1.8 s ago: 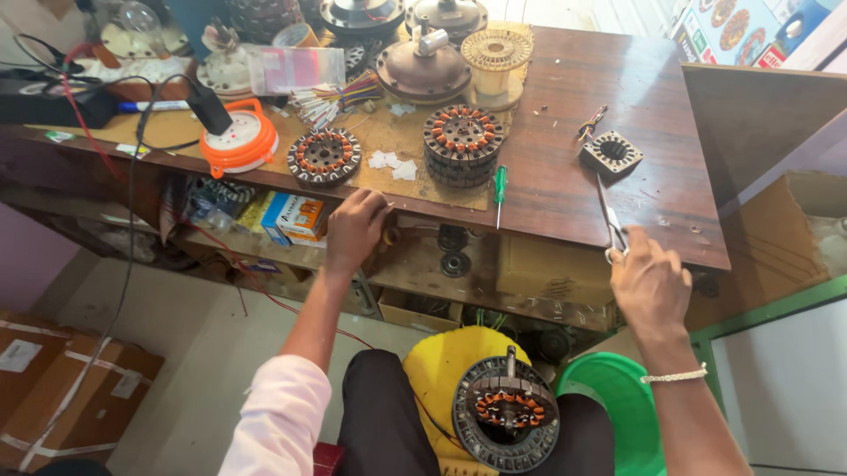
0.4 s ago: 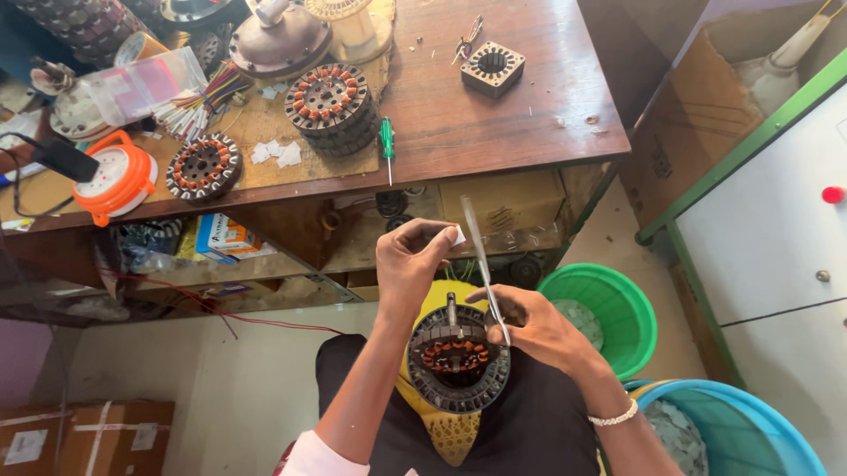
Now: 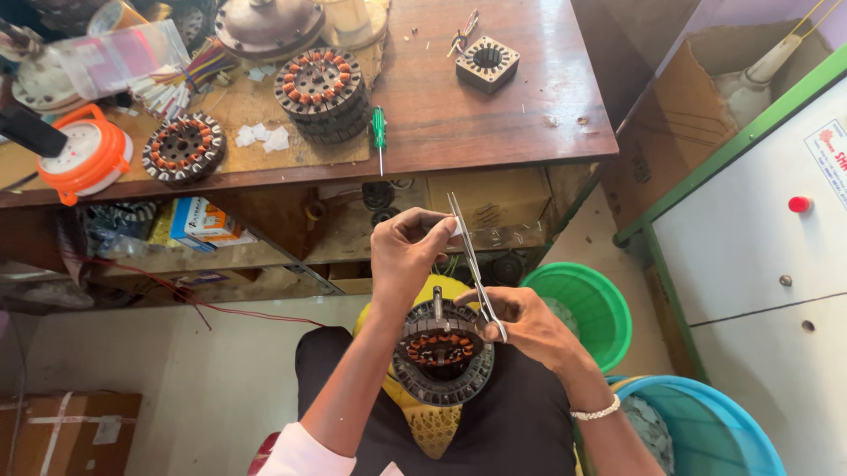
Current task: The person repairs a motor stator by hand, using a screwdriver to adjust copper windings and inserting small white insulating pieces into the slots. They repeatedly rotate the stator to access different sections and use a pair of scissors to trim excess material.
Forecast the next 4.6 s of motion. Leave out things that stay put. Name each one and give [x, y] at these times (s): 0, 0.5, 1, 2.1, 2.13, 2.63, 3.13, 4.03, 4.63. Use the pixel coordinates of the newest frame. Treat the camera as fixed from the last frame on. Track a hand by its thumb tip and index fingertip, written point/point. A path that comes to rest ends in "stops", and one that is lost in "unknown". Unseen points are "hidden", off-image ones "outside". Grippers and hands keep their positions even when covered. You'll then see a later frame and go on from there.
steel scissors: [476, 274] [473, 272] [474, 263] [466, 281] [466, 280] [462, 283] [512, 239] [449, 117] [449, 117]
small white insulating piece: [455, 226] [454, 229] [435, 211] [445, 236] [445, 235] [440, 239] [407, 251] [447, 308] [467, 336]
left hand: [450, 220]/[454, 219] [449, 223]/[453, 223] [431, 211]/[431, 211] [440, 230]/[443, 231] [440, 230]/[443, 231] [435, 228]/[437, 230] [399, 251]/[406, 256] [426, 364]/[422, 356] [442, 342]/[436, 342]
right hand: [478, 336]/[461, 304] [477, 338]/[461, 306] [472, 320]/[464, 306] [466, 353]/[452, 314] [466, 353]/[452, 315] [462, 346]/[463, 332] [508, 285]/[511, 262] [464, 295]/[455, 284] [485, 339]/[481, 327]

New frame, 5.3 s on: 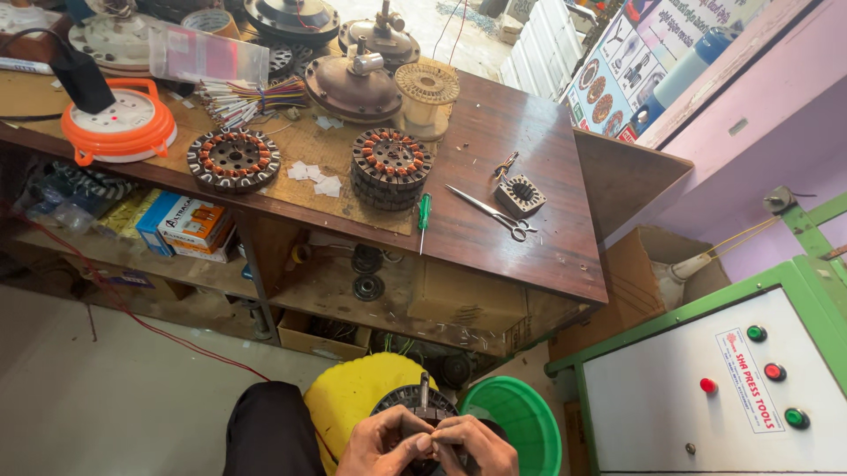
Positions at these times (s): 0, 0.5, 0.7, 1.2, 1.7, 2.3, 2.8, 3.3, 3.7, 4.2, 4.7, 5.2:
copper-wound stator with shaft: [423, 426] [423, 426] [423, 426] [423, 426] [423, 426] [423, 426] [423, 426] [423, 426] [423, 426] [423, 426] [423, 426] [440, 432]
small white insulating piece: [430, 438] [418, 423] [408, 420] [400, 421] [406, 414] [420, 432] [417, 427] [417, 436] [410, 448] [416, 454] [463, 433] [468, 440]
left hand: [426, 434]/[427, 434] [410, 420]/[411, 424] [402, 419]/[400, 417] [397, 420]/[394, 414] [402, 409]/[400, 407] [411, 424]/[411, 422] [406, 425]/[402, 424] [406, 434]/[405, 421] [414, 449]/[408, 435] [421, 453]/[408, 447] [436, 461]/[438, 403] [437, 448]/[444, 408]
right hand: [433, 437]/[439, 435] [428, 420]/[424, 415] [417, 419]/[413, 417] [404, 431]/[408, 418] [416, 413]/[416, 406] [426, 432]/[430, 426] [426, 429]/[425, 414] [420, 435]/[425, 428] [424, 441]/[424, 432] [428, 444]/[426, 441] [466, 423]/[468, 423] [474, 441]/[477, 434]

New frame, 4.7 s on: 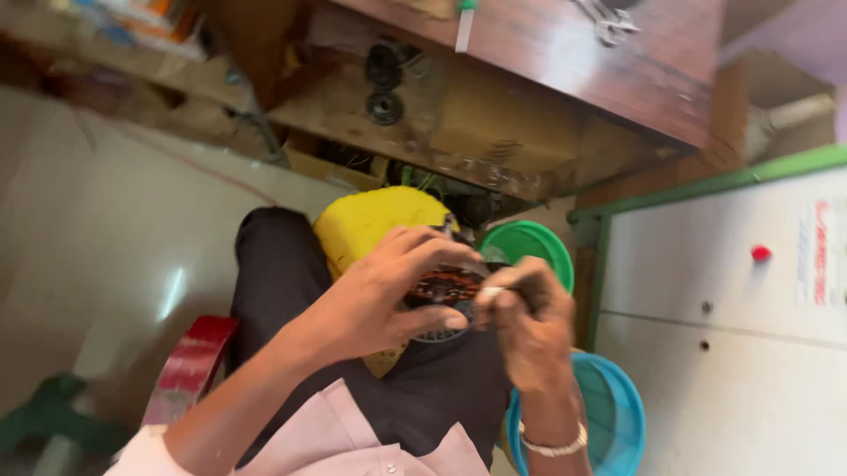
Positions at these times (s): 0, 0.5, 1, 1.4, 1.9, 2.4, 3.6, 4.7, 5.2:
copper-wound stator with shaft: [445, 282] [456, 284] [463, 276] [461, 276] [460, 276] [454, 278] [453, 273] [448, 276] [448, 291]
small white insulating piece: [491, 294] [492, 297] [484, 289] [482, 286] [485, 286] [483, 287] [472, 283] [463, 282] [468, 302]
left hand: [457, 321]/[466, 259] [455, 301]/[469, 262] [464, 295]/[479, 259] [461, 292]/[474, 265] [468, 294]/[474, 257] [466, 288]/[470, 269] [461, 285]/[468, 263] [460, 282]/[469, 268] [466, 320]/[474, 277]
right hand: [497, 283]/[498, 283] [498, 299]/[504, 293] [497, 298]/[494, 286] [495, 294]/[493, 281] [497, 294]/[497, 283] [494, 294]/[496, 286] [484, 293]/[480, 282] [476, 292]/[465, 282] [481, 299]/[504, 270]

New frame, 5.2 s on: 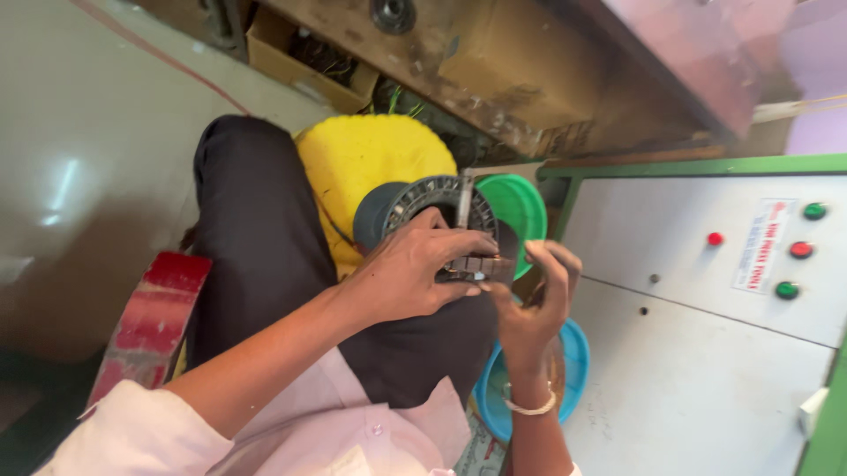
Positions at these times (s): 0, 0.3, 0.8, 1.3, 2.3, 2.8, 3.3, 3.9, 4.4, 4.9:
green-handled screwdriver: hidden hidden hidden hidden hidden outside outside outside [580, 141] [556, 305]
copper-wound stator with shaft: [466, 263] [463, 272] [459, 281] [459, 283] [471, 257] [473, 254] [470, 243] [453, 250] [446, 279] [465, 267]
left hand: [472, 294]/[489, 249] [472, 303]/[472, 235] [458, 306]/[457, 266] [455, 303]/[454, 273] [469, 276]/[476, 241] [478, 260]/[477, 239] [467, 264]/[472, 231] [466, 290]/[453, 223] [405, 324]/[486, 238] [463, 323]/[471, 224]
right hand: [483, 272]/[516, 245] [467, 294]/[486, 252] [465, 298]/[481, 267] [462, 296]/[479, 274] [486, 269]/[501, 239] [484, 275]/[498, 240] [486, 271]/[499, 236] [627, 75]/[626, 61] [617, 27]/[627, 15] [537, 303]/[536, 289]

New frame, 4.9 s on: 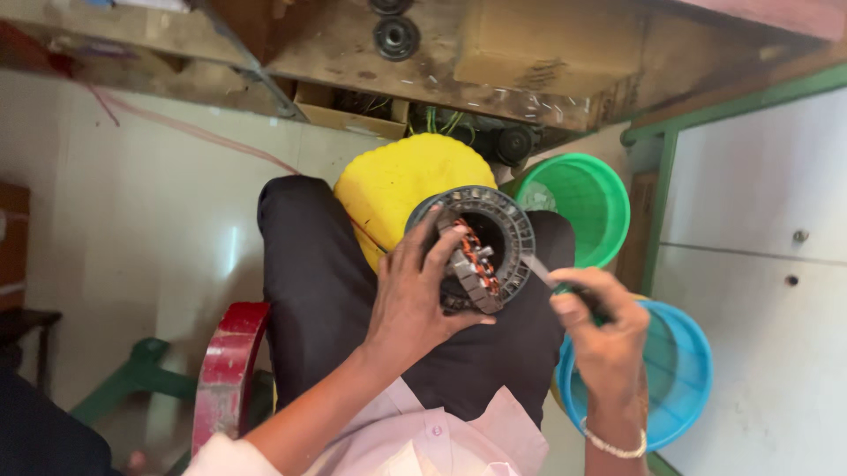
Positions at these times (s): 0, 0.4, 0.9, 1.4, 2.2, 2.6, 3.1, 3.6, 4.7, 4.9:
green-handled screwdriver: [569, 291] [507, 310] [529, 305] [506, 330] [582, 289] [556, 296] [554, 292] [542, 289] [526, 310] [523, 300]
copper-wound stator with shaft: [468, 267] [466, 271] [467, 270] [467, 273] [472, 264] [481, 257] [477, 243] stops
left hand: [486, 322]/[458, 225] [477, 319]/[462, 227] [477, 326]/[464, 245] [475, 325]/[467, 243] [492, 292]/[472, 221] [473, 297]/[433, 227] [464, 272]/[469, 224] [468, 266]/[468, 215] [478, 251]/[471, 220] [476, 257]/[475, 222]
right hand: [555, 291]/[556, 274] [505, 321]/[506, 298] [520, 311]/[511, 292] [498, 331]/[494, 305] [577, 299]/[574, 280] [557, 305]/[547, 286] [556, 302]/[549, 284] [548, 296]/[538, 281] [526, 308]/[511, 293] [522, 305]/[509, 293]

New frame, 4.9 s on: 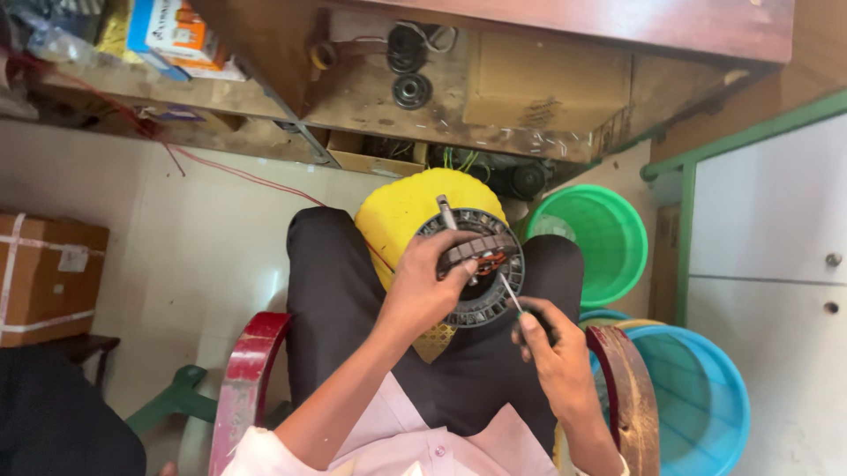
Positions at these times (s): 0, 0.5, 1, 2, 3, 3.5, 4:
green-handled screwdriver: [521, 312] [485, 338] [500, 329] [516, 290] [518, 299] [503, 295] [506, 284]
right hand: [522, 318]/[511, 309] [494, 338]/[481, 334] [508, 330]/[494, 323] [512, 304]/[510, 272] [513, 297]/[513, 281] [502, 295]/[504, 286] [506, 291]/[504, 279]

